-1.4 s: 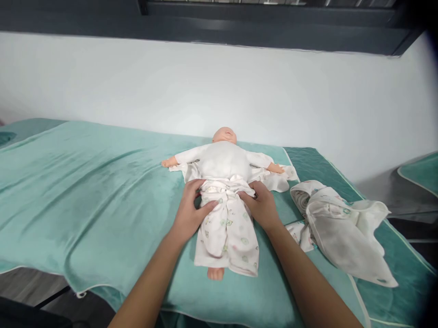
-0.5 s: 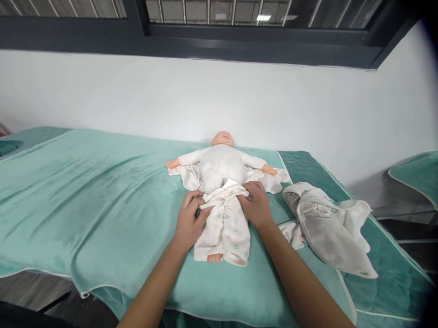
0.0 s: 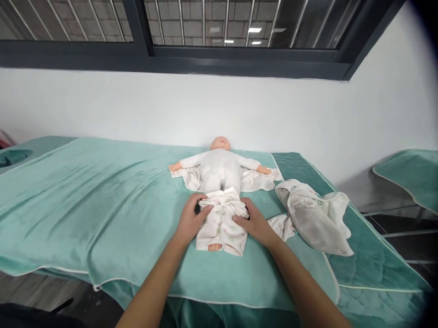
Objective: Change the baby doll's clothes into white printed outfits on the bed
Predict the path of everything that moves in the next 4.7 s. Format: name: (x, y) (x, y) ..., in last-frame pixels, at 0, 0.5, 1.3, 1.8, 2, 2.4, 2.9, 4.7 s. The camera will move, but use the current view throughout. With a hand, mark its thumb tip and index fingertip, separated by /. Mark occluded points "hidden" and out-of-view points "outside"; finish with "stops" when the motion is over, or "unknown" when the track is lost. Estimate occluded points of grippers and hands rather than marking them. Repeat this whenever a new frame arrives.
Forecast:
white baby pants with green print: (222, 221) (225, 223) (214, 278) (212, 254) (189, 282) (226, 288) (187, 253) (188, 220)
baby doll: (220, 170) (220, 170) (220, 170) (220, 170) (220, 170) (220, 170) (220, 170) (155, 166)
left hand: (209, 206)/(207, 201) (218, 256)/(217, 213) outside/(188, 310) (168, 210)/(161, 194) unknown
right hand: (234, 218)/(236, 203) (230, 246)/(235, 217) (231, 267)/(255, 258) unknown

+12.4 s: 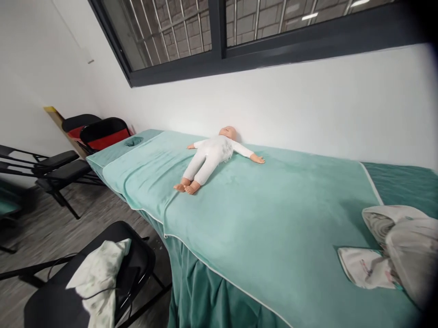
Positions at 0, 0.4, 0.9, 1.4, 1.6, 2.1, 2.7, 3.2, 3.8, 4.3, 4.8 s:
white baby shirt with teal print: (413, 257) (413, 257) (413, 257) (413, 257) (413, 257) (388, 250) (346, 235) (270, 216) (266, 214) (269, 213) (271, 211)
white baby pants with teal print: hidden hidden hidden hidden hidden hidden (384, 196) (356, 226) (333, 186) (348, 183) (404, 220)
left hand: (202, 239)/(204, 252) (201, 232)/(198, 248) (209, 251)/(207, 274) (285, 284)/(280, 290) (328, 235)/(329, 234) (368, 229)/(352, 201) (307, 199)/(310, 197) (238, 179)/(243, 179) (237, 181)/(243, 178) (238, 181)/(244, 178) (241, 182)/(243, 180)

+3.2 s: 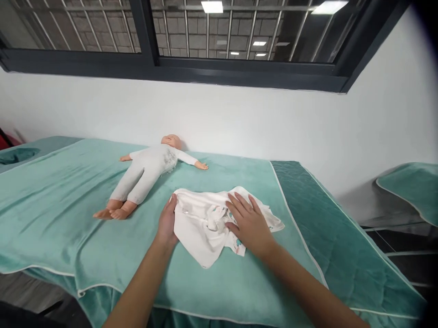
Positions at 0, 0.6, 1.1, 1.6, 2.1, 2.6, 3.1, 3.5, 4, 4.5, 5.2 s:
white baby shirt with teal print: (212, 224) (208, 224) (210, 222) (212, 220) (214, 218) (214, 220) (216, 218) (249, 229) (271, 234) (255, 202) (233, 222)
white baby pants with teal print: (267, 214) (252, 186) (260, 182) (290, 201) (319, 221) (327, 223) stops
left hand: (178, 195)/(185, 193) (177, 197)/(185, 191) (178, 197)/(186, 192) (180, 197)/(185, 194) (183, 198)/(185, 195) (184, 199)/(183, 197) (194, 200)/(193, 189) (252, 182)/(251, 172) (265, 175)/(243, 175) (200, 172)/(202, 172) (210, 189)/(210, 181)
right hand: (230, 217)/(227, 200) (228, 214)/(228, 196) (264, 184)/(269, 182) unknown

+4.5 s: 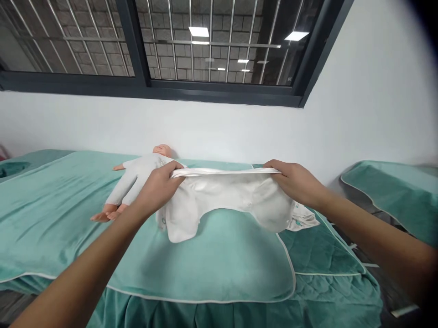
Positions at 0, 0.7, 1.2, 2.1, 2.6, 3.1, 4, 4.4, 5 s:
white baby shirt with teal print: (226, 193) (217, 218) (217, 218) (218, 206) stops
left hand: (184, 173)/(186, 173) (197, 190)/(197, 184) (209, 193)/(205, 186) (213, 183)/(205, 174) stops
right hand: (275, 173)/(262, 172) (239, 191)/(232, 184) (224, 194)/(227, 189) (222, 187)/(228, 178) (223, 183)/(230, 175) (222, 184)/(229, 176) (221, 185)/(228, 180) stops

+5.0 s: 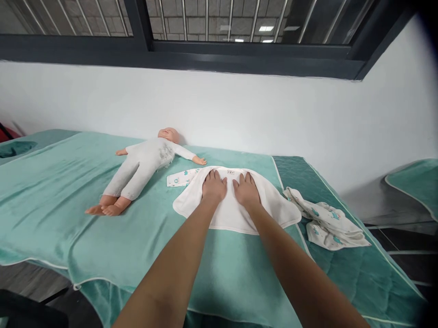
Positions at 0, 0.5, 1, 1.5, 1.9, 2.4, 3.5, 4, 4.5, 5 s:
white baby shirt with teal print: (230, 202) (230, 203) (230, 205) (224, 203) (221, 204) (232, 202) (239, 204) (238, 203) (238, 203) (234, 203)
left hand: (225, 177)/(216, 171) (225, 181)/(217, 173) (223, 212)/(219, 198) (194, 219)/(197, 210) (180, 204)/(179, 204) (208, 213)/(216, 208) (169, 180)/(178, 172) (170, 186)/(176, 178) (239, 226)/(235, 215) (184, 209)/(180, 202)
right hand: (235, 180)/(242, 174) (235, 181)/(237, 175) (228, 185)/(230, 176) (215, 176)/(213, 170) (206, 177)/(202, 172) (217, 177)/(211, 177) (230, 177)/(227, 171) (230, 178)/(228, 175) (230, 180)/(228, 176) (212, 172)/(210, 165)

